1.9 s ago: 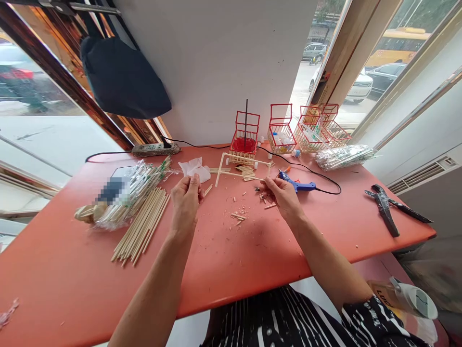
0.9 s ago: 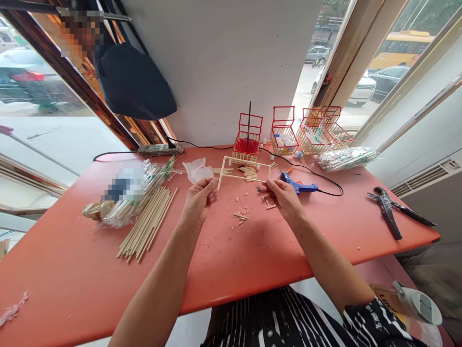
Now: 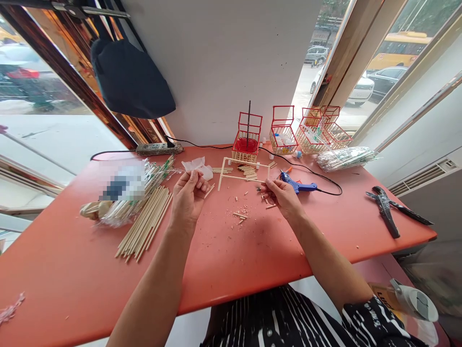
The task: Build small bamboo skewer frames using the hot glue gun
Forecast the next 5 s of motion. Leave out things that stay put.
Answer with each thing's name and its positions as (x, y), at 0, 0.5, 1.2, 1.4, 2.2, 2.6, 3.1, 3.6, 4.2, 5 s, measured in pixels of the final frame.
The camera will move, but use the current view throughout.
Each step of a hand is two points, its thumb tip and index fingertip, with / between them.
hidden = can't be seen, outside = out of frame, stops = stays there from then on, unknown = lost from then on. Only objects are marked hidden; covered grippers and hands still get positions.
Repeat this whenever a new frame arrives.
rectangular bamboo skewer frame: (245, 170) (245, 172) (244, 173) (244, 173) (244, 175) (245, 174) (245, 174) (245, 175) (255, 165) (260, 161)
left hand: (202, 169)/(199, 178) (217, 179)/(216, 182) (220, 182)/(219, 184) (221, 182)/(220, 185) (223, 184)/(221, 187) (224, 184)/(222, 186) (214, 182)/(214, 185) (203, 182)/(216, 173) (208, 185)/(213, 183) (224, 186)/(218, 192)
right hand: (265, 179)/(264, 186) (264, 179)/(264, 187) (263, 180)/(262, 189) (263, 180)/(263, 188) (263, 180)/(261, 189) (264, 179)/(262, 188) (264, 179)/(262, 188) (264, 179)/(263, 188) (273, 172)/(272, 180) (278, 169)/(275, 176)

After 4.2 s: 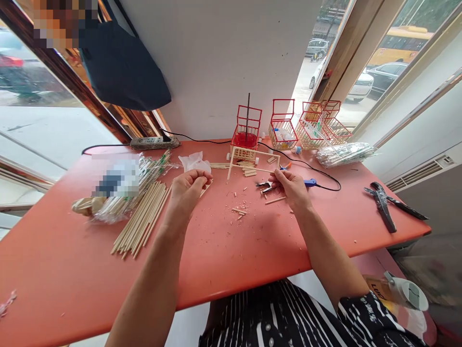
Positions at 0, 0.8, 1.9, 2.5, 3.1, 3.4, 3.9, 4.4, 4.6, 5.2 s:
left hand: (207, 180)/(212, 178) (224, 181)/(217, 187) (232, 187)/(233, 187) (227, 187)/(227, 185) (226, 177)/(226, 177) (227, 179)/(227, 179) (227, 180)/(227, 183) (226, 179)/(227, 182) (222, 175)/(224, 178) (236, 185)/(231, 180)

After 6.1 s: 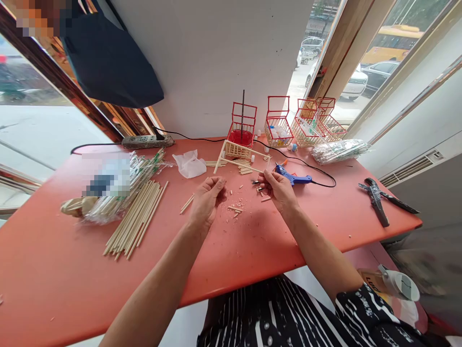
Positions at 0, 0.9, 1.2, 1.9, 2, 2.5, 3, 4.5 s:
rectangular bamboo skewer frame: (244, 156) (240, 162) (240, 162) (225, 161) (225, 161) (240, 185) (253, 224) (249, 213)
left hand: (227, 178)/(222, 183) (214, 173)/(214, 174) (215, 173)/(214, 174) (197, 167)/(194, 168) (197, 168)/(194, 168) (214, 178)/(213, 178) (234, 196)/(235, 201) (249, 192)/(247, 194)
right hand: (263, 169)/(260, 175) (260, 172)/(258, 179) (260, 172)/(258, 180) (270, 164)/(264, 172) (275, 162)/(272, 177) (288, 157)/(280, 174) (247, 188)/(245, 195) (250, 184)/(247, 193)

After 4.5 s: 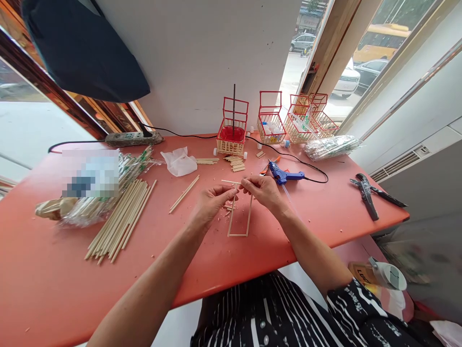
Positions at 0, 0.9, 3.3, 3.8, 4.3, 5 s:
left hand: (240, 189)/(239, 191) (239, 188)/(233, 183) unknown
right hand: (241, 181)/(239, 190) (242, 179)/(240, 189) (242, 175)/(241, 185) (244, 172)/(242, 182) stops

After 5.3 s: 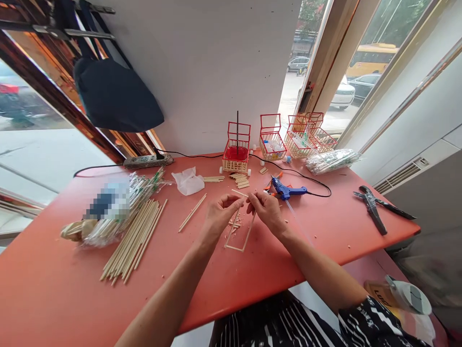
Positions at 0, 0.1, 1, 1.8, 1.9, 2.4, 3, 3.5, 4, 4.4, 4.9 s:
left hand: (245, 200)/(242, 201) (237, 198)/(236, 203) (243, 208)/(241, 208) (243, 207)/(237, 205) (243, 208)/(239, 207) (242, 208)/(240, 207) (242, 208)/(240, 209) (241, 206)/(240, 209) (231, 200)/(227, 199) (233, 202)/(227, 193) (232, 204)/(232, 191)
right hand: (249, 194)/(247, 204) (249, 194)/(247, 205) (244, 200)/(243, 209) stops

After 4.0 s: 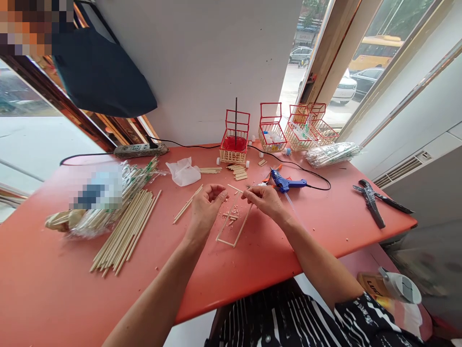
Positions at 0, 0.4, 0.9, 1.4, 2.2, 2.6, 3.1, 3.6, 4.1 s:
rectangular bamboo skewer frame: (234, 219) (235, 218) (234, 219) (236, 223) (242, 193) (235, 183) stops
left hand: (229, 190)/(224, 189) (231, 192)/(225, 183) (229, 194)/(230, 181) (232, 194)/(237, 193) (216, 185)/(218, 187) (204, 182)/(206, 182) (210, 182)/(210, 181) (213, 183)/(212, 184) (214, 183)/(213, 183)

